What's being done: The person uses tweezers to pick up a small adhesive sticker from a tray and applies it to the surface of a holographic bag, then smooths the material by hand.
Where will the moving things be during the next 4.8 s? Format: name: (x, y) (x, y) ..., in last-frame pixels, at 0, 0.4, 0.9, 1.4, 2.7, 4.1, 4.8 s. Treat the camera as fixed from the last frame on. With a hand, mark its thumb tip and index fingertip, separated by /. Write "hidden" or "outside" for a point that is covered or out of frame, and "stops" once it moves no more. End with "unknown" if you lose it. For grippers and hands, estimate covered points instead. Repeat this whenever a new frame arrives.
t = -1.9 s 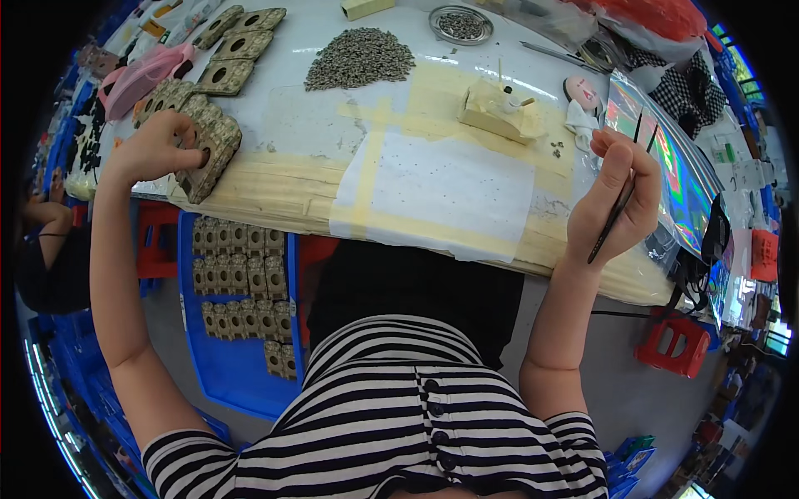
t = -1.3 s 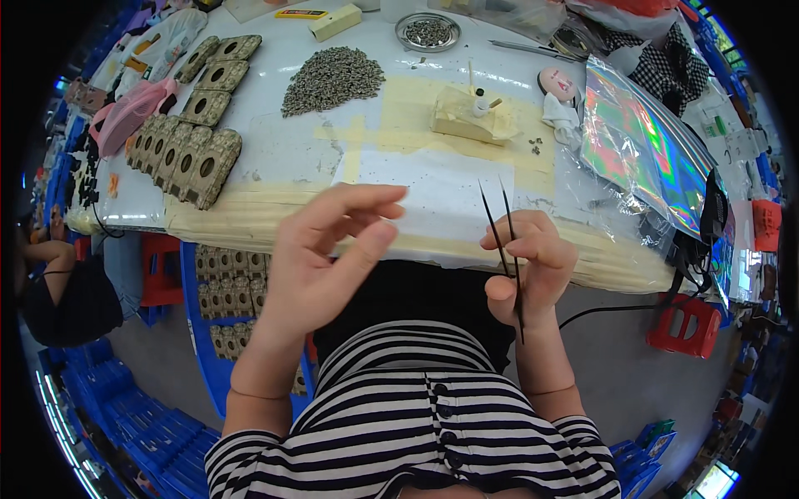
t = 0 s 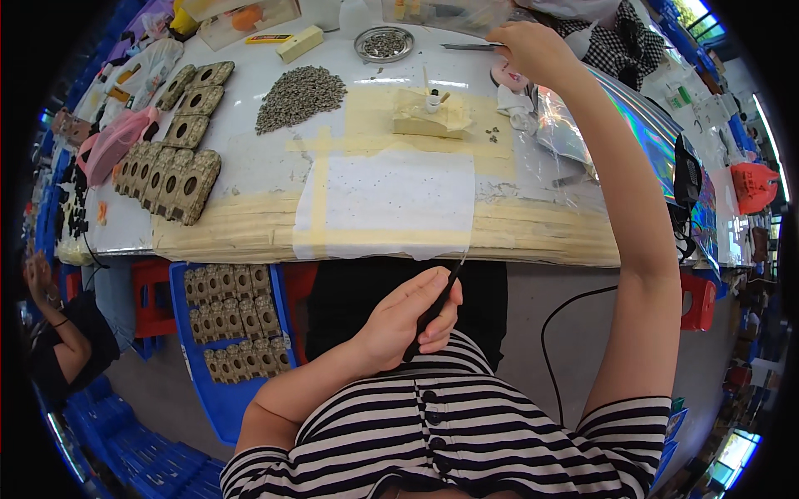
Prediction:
black tweezers: (436, 309) (450, 314) (460, 301) (464, 298) (474, 287) (464, 297) (464, 302)
utility knife: (483, 47) (489, 15) (529, 230) (525, 254) (530, 260) hidden (526, 260)
left hand: (441, 272)/(457, 303) (456, 276)/(471, 307) (461, 264)/(481, 288) (460, 264)/(481, 286) (485, 286)/(499, 274) (468, 267)/(486, 284) (466, 263)/(479, 284)
right hand: (499, 47)/(497, 41) (505, 22)/(506, 14) (559, 251)/(532, 216) (544, 274)/(512, 241) (550, 286)/(518, 246) unknown

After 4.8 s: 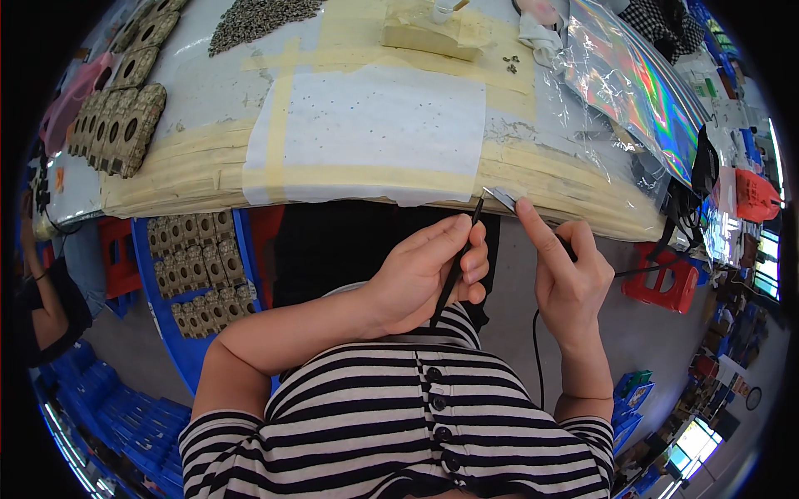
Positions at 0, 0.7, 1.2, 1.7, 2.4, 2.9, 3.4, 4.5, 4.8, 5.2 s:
black tweezers: (457, 262) (452, 262) (430, 282) (330, 276) (699, 312) (725, 250) (735, 215) (499, 344) (543, 348) (652, 179)
utility knife: (534, 218) (549, 209) outside outside stops
holographic bag: (630, 94) (630, 94) (630, 94) (630, 94) (630, 94) (635, 93) (670, 127) (544, 189) (547, 190) (557, 208)
left hand: (464, 214)/(478, 243) (462, 205)/(469, 246) (442, 247)/(443, 300) (253, 199)/(319, 232) (430, 471)/(507, 437) outside outside (463, 226)/(481, 194) (459, 232)/(479, 186) (456, 249)/(486, 195)
right hand: (547, 246)/(524, 199) (559, 234)/(548, 190) outside outside (722, 262)/(709, 239) (674, 175)/(681, 159) (736, 175)/(728, 179) (494, 294)/(481, 286) (517, 301)/(517, 288) (646, 210)/(656, 188)

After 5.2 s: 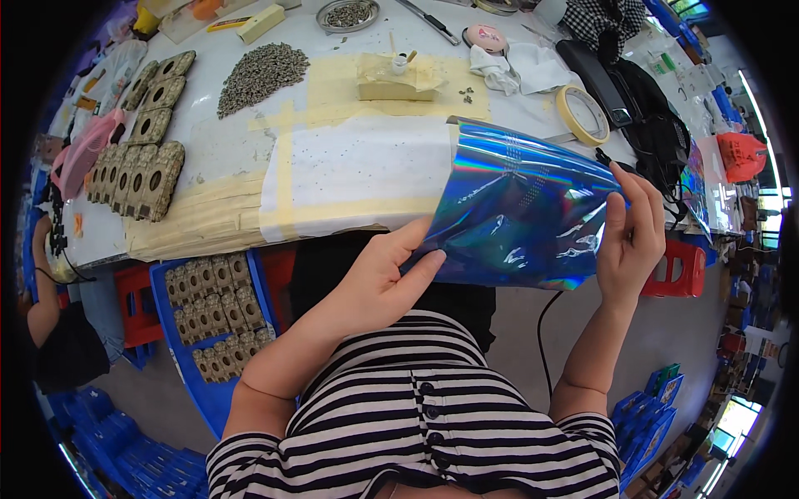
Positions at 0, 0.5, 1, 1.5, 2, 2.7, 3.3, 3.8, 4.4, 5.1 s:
black tweezers: (607, 162) (608, 150) (608, 136) (600, 145) (600, 157) (529, 115) (516, 108) (515, 128) (506, 197) (461, 259)
holographic bag: (524, 210) (519, 231) (481, 188) (448, 183) (444, 193) (421, 199) (415, 173) (416, 173) (401, 183) (392, 214)
left hand: (443, 261)/(462, 212) (422, 271)/(452, 233) (384, 248)/(398, 197) (364, 214)/(380, 180) (330, 232)/(374, 181) (333, 232)/(379, 183) (370, 190)/(376, 172) (372, 176)/(384, 163) (371, 172)/(379, 152) (364, 175)/(378, 158)
right hand: (607, 192)/(613, 169) (549, 155)/(533, 159) (549, 121)/(561, 140) (551, 119)/(551, 142) (548, 128)/(546, 144) (453, 123)/(472, 130) (436, 131)/(451, 109) (437, 123)/(446, 93) (439, 177)/(409, 145) (430, 230)/(390, 203)

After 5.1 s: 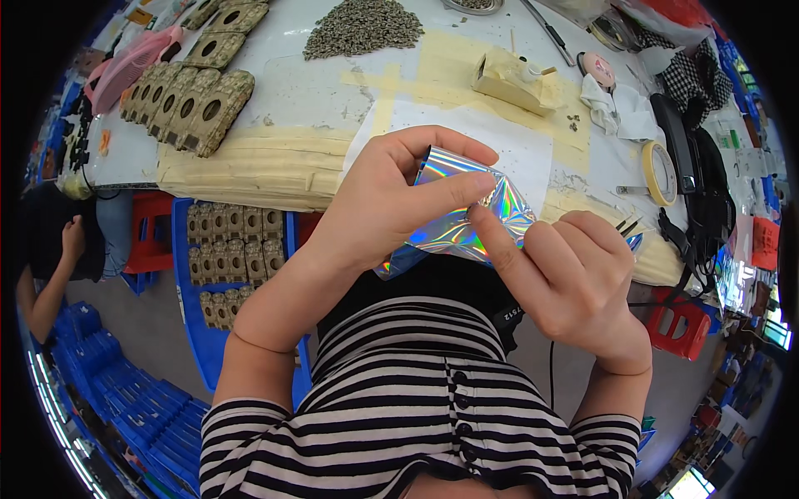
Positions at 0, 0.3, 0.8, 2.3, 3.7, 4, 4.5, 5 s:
black tweezers: (549, 289) (549, 292) (548, 292) (587, 171) (575, 171) (565, 180) (584, 172) (581, 152)
holographic bag: (481, 218) (484, 225) (483, 226) (506, 223) stops
right hand: (524, 251)/(499, 215) (519, 250)/(486, 214) (522, 249)/(500, 220) (529, 175)/(522, 164) (530, 175)/(529, 157) (529, 170)/(528, 159) (535, 168)/(539, 156) (545, 151)/(542, 142)

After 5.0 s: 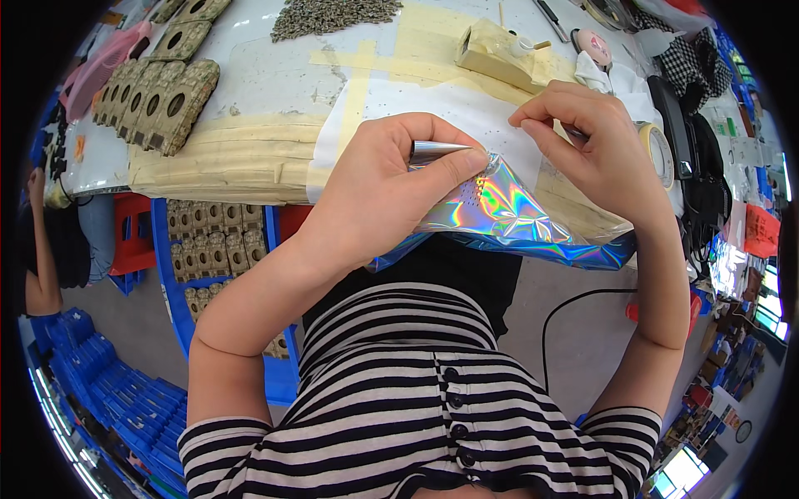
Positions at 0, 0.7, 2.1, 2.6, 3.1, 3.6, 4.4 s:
black tweezers: (577, 133) (573, 134) (558, 176) (583, 148) (574, 132) (559, 164) (571, 135)
left hand: (485, 156)/(476, 155) (486, 159)/(481, 156) (482, 150)/(483, 156) (478, 138)/(478, 156) stops
right hand: (537, 131)/(535, 122) (530, 128)/(534, 122) (523, 159)/(522, 150) (532, 145)/(535, 139) (534, 133)/(535, 125) (517, 154)/(519, 145) (539, 132)/(539, 123)

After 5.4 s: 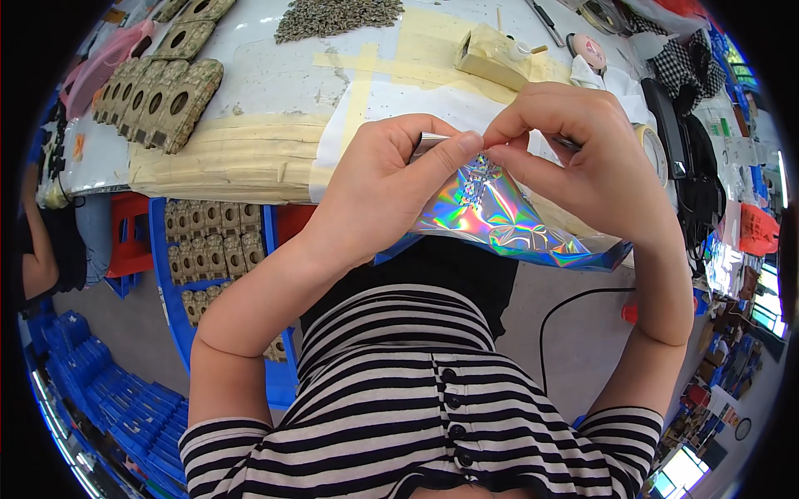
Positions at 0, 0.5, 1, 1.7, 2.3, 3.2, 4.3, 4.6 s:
black tweezers: (566, 142) (555, 134) (556, 142) (566, 128) (566, 251) (567, 304) (640, 192) (652, 187)
holographic bag: (494, 215) (493, 219) (492, 219) (494, 217) (479, 213) (493, 230) (512, 204) (519, 208)
left hand: (476, 137)/(475, 161) (477, 134)/(478, 169) (470, 133)/(476, 162) (473, 130)/(471, 166) (466, 130)/(478, 160) (489, 214)/(486, 202) (492, 198)/(496, 173) (501, 208)/(504, 188)
right hand: (505, 150)/(502, 139) (506, 155)/(505, 139) (513, 151)/(520, 139) (528, 138)/(532, 134) (519, 254)/(515, 177) (556, 270)/(535, 198) (582, 192)/(584, 188) (582, 186)/(577, 171)

